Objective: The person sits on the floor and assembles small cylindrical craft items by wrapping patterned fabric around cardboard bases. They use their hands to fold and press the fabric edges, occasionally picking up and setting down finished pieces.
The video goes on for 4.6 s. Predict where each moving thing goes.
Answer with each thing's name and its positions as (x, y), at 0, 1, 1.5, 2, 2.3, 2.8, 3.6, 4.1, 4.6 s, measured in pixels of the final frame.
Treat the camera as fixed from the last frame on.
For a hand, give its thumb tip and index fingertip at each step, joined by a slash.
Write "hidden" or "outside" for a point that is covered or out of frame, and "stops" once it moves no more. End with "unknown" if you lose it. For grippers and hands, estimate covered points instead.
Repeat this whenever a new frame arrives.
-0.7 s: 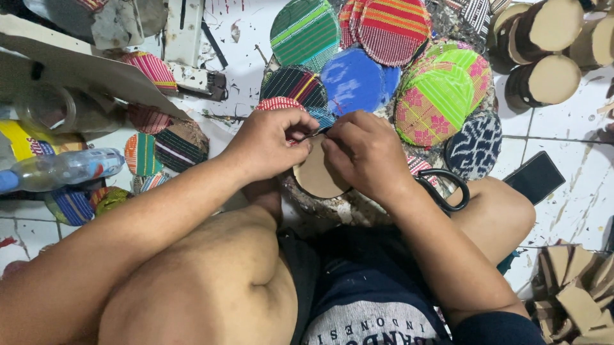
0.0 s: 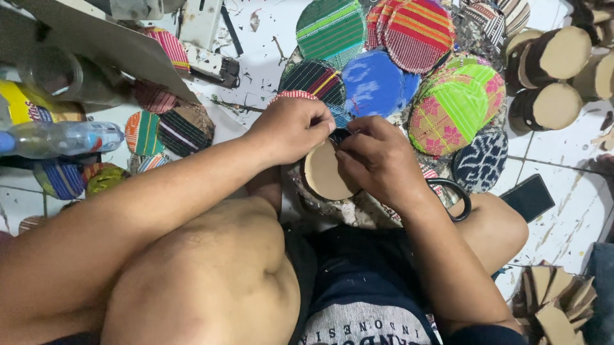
cardboard cylinder wrapped in dark striped fabric: (332, 168) (337, 168) (343, 164) (348, 162) (353, 162) (355, 167) (360, 170) (361, 173) (362, 175)
left hand: (329, 124)/(333, 127) (330, 136)/(333, 136) (336, 136)/(332, 139) (343, 134)/(337, 138) (350, 133)/(345, 140) (358, 142)/(353, 144) (366, 145)/(360, 148) (368, 145)/(363, 151) (370, 149)/(366, 151)
right hand: (338, 154)/(341, 148) (343, 141)/(349, 134) (357, 150)/(369, 134) (366, 153)/(376, 138) (373, 151)/(379, 140) (373, 158)/(381, 140) (382, 153)/(384, 143) stops

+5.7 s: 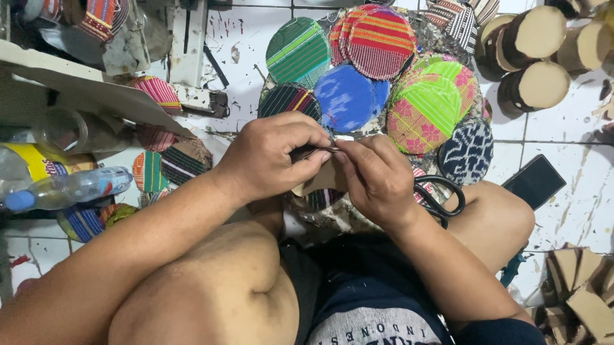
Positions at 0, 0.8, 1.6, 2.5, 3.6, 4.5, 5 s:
cardboard cylinder wrapped in dark striped fabric: (322, 175) (331, 156) (328, 176) (318, 151) (319, 158) (318, 167) (310, 170)
left hand: (325, 151)/(325, 149) (326, 142)/(331, 139) (332, 152)/(334, 152) (306, 166)/(309, 107) (317, 173)/(317, 118) (303, 173)/(304, 139) (297, 168)/(303, 140)
right hand: (339, 150)/(338, 141) (347, 148)/(348, 130) (343, 154)/(343, 147) (345, 155)/(348, 138) (340, 153)/(350, 149) (337, 163)/(334, 150) (314, 172)/(317, 168)

